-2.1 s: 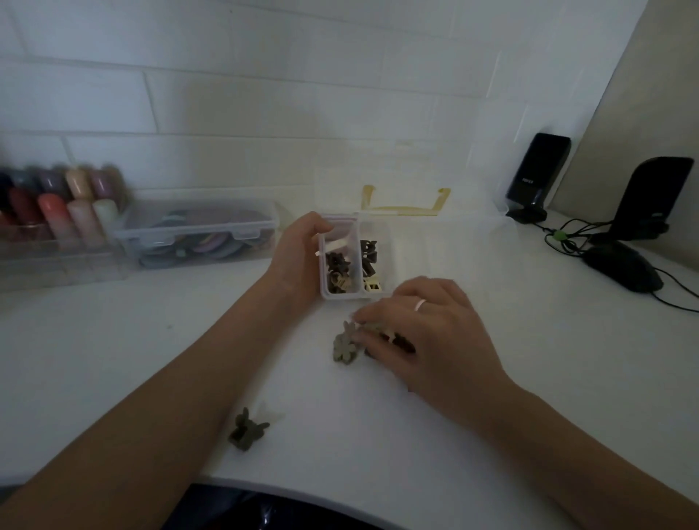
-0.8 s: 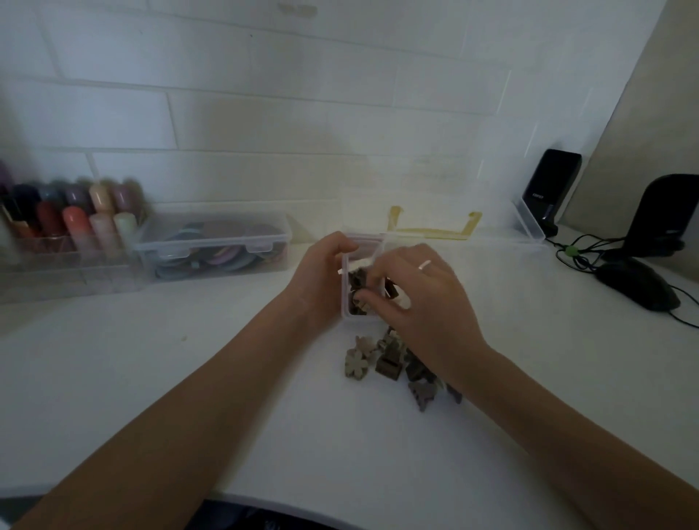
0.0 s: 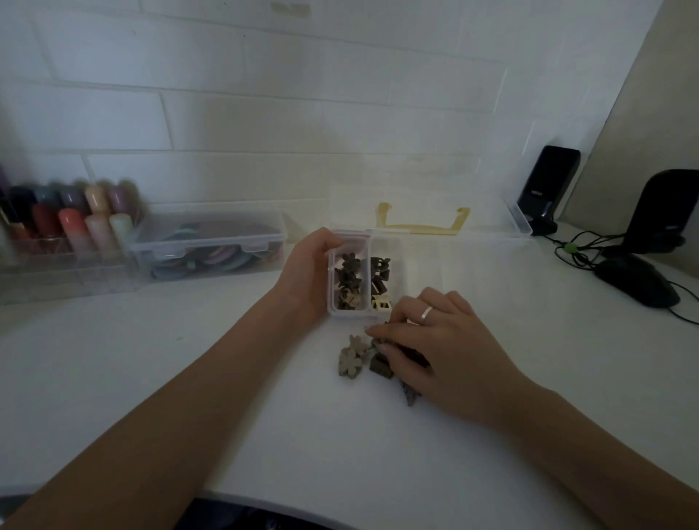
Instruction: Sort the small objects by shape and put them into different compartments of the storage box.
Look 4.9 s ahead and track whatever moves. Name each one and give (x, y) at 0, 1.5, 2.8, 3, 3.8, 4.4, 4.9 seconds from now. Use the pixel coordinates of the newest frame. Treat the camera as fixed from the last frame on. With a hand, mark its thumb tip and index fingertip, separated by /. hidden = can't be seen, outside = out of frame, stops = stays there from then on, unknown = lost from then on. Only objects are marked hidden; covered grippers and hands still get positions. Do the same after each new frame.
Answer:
beige flower hair clip: (349, 363) (348, 304) stops
taupe flower hair clip: (359, 345) (359, 345) (359, 306) (374, 291) (355, 290) (355, 284) (353, 283)
right hand: (384, 340)/(371, 331) (342, 300)/(351, 304) (359, 318)/(363, 300) (378, 297)/(382, 282) (386, 285)/(365, 284) (384, 303)/(367, 291) (379, 319)/(365, 322)

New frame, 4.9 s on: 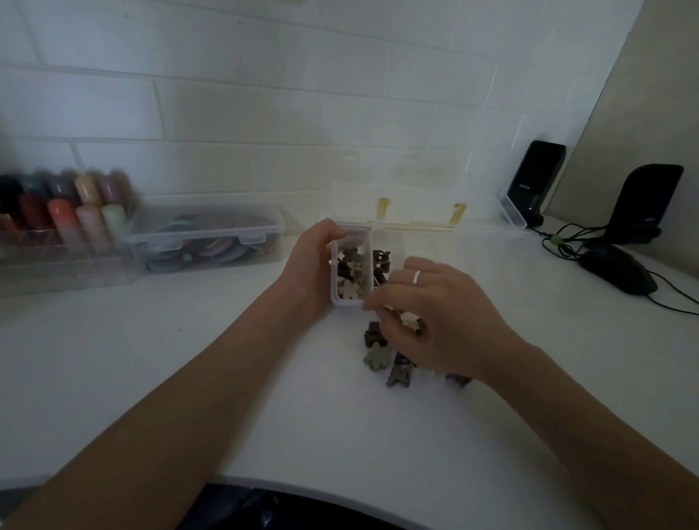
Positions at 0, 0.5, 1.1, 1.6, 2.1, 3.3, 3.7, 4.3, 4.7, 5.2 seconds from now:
gray-green flower hair clip: (378, 357) (364, 324) (369, 261) (353, 264) (353, 264) (353, 264) (353, 264) (353, 264) (353, 264) hidden
brown square hair clip: (375, 335) (375, 335) (375, 335) (375, 335) (369, 331) (387, 280) (383, 286) stops
left hand: (358, 234)/(369, 234) (353, 237)/(369, 236) (357, 243)/(376, 245) (352, 238)/(371, 242) (352, 239)/(372, 241) (351, 241)/(372, 245) (353, 242)/(378, 246) (353, 244)/(376, 246) (352, 242)/(373, 245) (347, 239)/(368, 241)
right hand: (381, 307)/(368, 310) (360, 317)/(363, 318) (383, 254)/(382, 259) (375, 263)/(368, 262) (367, 325)/(353, 313) (404, 289)/(398, 269) (407, 302)/(384, 304) (402, 299)/(383, 282) (415, 302)/(388, 307) (387, 349)/(381, 343)

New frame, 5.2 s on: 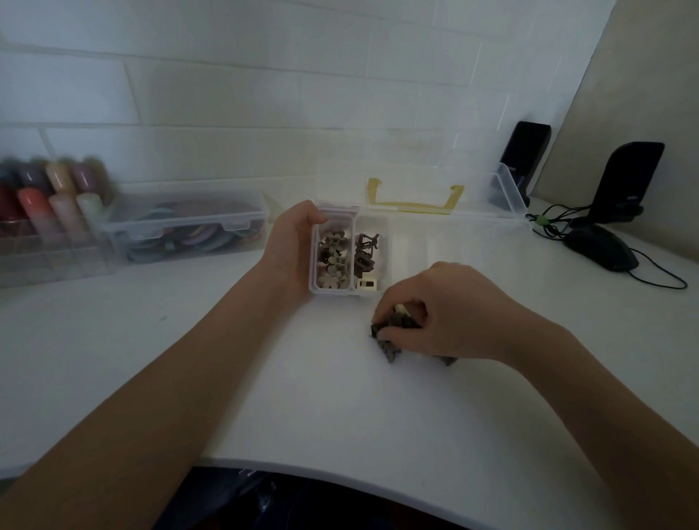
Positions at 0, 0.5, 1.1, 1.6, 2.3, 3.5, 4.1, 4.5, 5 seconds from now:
dark brown square hair clip: (381, 329) (381, 277) (368, 254) (368, 274) (368, 274) (368, 274) (368, 274) (368, 274) hidden
cream claw hair clip: (381, 312) (381, 312) (381, 312) (381, 312) (384, 322) (411, 265) (402, 272) (394, 278) (384, 287)
mauve claw hair clip: (390, 351) (390, 351) (390, 351) (390, 351) (390, 351) (390, 351) (390, 351) (383, 340) (443, 246)
right hand: (374, 329)/(367, 323) (378, 262)/(386, 269) (362, 231)/(362, 235) (392, 301)/(369, 296) (385, 303)/(371, 290) (405, 275)/(426, 269) (374, 349)/(361, 325) (379, 348)/(366, 334) (429, 253)/(432, 236)

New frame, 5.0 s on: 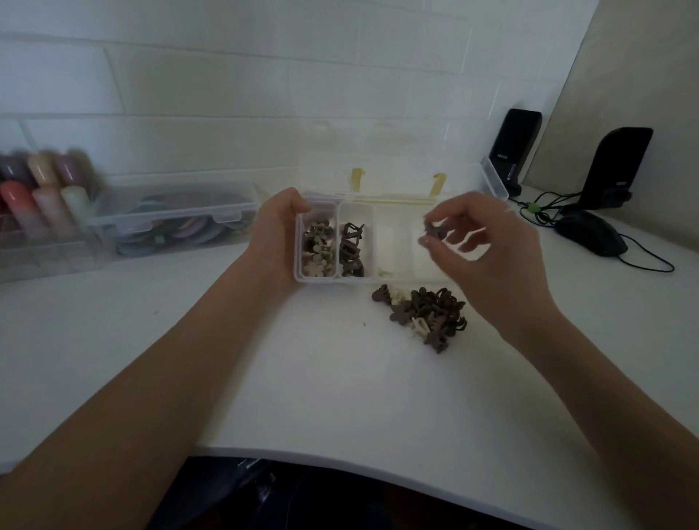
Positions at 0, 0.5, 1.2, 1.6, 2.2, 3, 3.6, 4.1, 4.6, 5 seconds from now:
clear compartment storage box: (402, 237) (395, 238) (396, 238) (390, 234) (386, 233) (390, 237) (391, 238) (384, 233) (387, 233) (398, 238)
mauve claw hair clip: (436, 232) (421, 254) (407, 269) stops
brown claw hair clip: (381, 295) (381, 295) (381, 295) (381, 295) (360, 300) (415, 255) (410, 277) hidden hidden hidden
cream flower hair clip: (398, 296) (398, 296) (398, 296) (398, 296) (398, 296) (398, 296) (398, 296) (398, 296) (391, 303) (363, 267)
left hand: (313, 208)/(340, 213) (302, 207)/(329, 212) (309, 208)/(330, 211) (302, 205)/(324, 208) (302, 205)/(324, 208) (301, 208)/(320, 208) (301, 208)/(322, 211) (299, 207)/(319, 208) (300, 206)/(318, 207) (310, 207)/(327, 211)
right hand: (422, 240)/(425, 223) (421, 257)/(417, 254) (419, 249)/(419, 247) (392, 286)/(387, 288) (363, 290)/(356, 283) (410, 266)/(424, 255) (417, 255)/(401, 248) (407, 285)/(390, 280) (397, 289)/(383, 288) (373, 265)/(372, 264)

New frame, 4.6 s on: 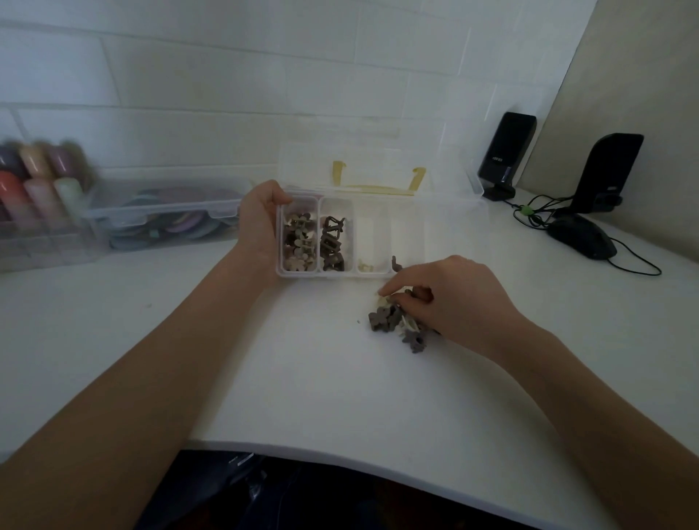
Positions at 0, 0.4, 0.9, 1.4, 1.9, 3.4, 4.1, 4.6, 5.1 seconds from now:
clear compartment storage box: (382, 232) (393, 236) (398, 235) stops
cream flower hair clip: (386, 301) (358, 265) (307, 225) (321, 229) stops
brown flower hair clip: (393, 315) (393, 315) (393, 315) (393, 315) (386, 305) (320, 213) (321, 218) (321, 218) hidden
gray-brown flower hair clip: (379, 319) (379, 319) (379, 319) (379, 319) (379, 319) (379, 319) (377, 316) (358, 264) (318, 247)
left hand: (296, 202)/(314, 204) (306, 204)/(323, 209) (312, 205)/(329, 214) (310, 206)/(331, 212) (313, 205)/(335, 210) (315, 203)/(335, 214) (314, 199)/(334, 212) (316, 202)/(339, 215) (313, 198)/(332, 214)
right hand: (392, 287)/(378, 286) (369, 263)/(367, 262) (308, 216)/(300, 214) (402, 299)/(390, 292) (375, 316)/(379, 303) (332, 203)/(322, 200) (364, 328)/(354, 302) (360, 277)/(351, 249) (315, 253)/(318, 242)

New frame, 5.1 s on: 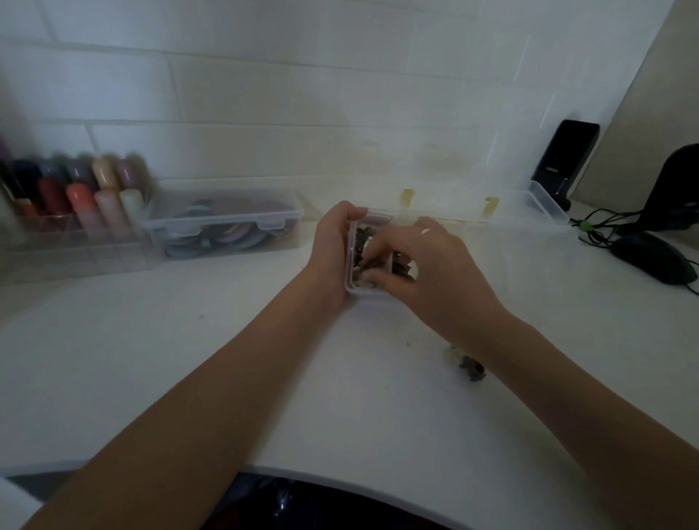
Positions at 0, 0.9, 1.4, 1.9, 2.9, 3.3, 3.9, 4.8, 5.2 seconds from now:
gray-brown flower hair clip: (369, 266) (373, 277) (386, 284) stops
gray star hair clip: (472, 368) (472, 368) (472, 368) (472, 368) (462, 343) (461, 328) (536, 253) (503, 299) (503, 299)
left hand: (363, 213)/(383, 230) (366, 214)/(387, 229) (372, 237)/(394, 232) (373, 237)/(391, 229) (373, 238)/(390, 232) (373, 240)/(389, 229) (369, 245)/(401, 235) (354, 237)/(377, 225) (356, 236)/(380, 229)
right hand: (366, 271)/(370, 261) (385, 266)/(371, 253) (483, 320)/(477, 332) (460, 342)/(435, 324) (472, 361)/(468, 336) (459, 343)/(463, 322) (542, 263)/(541, 255) (516, 283)/(503, 278) (493, 346)/(464, 336)

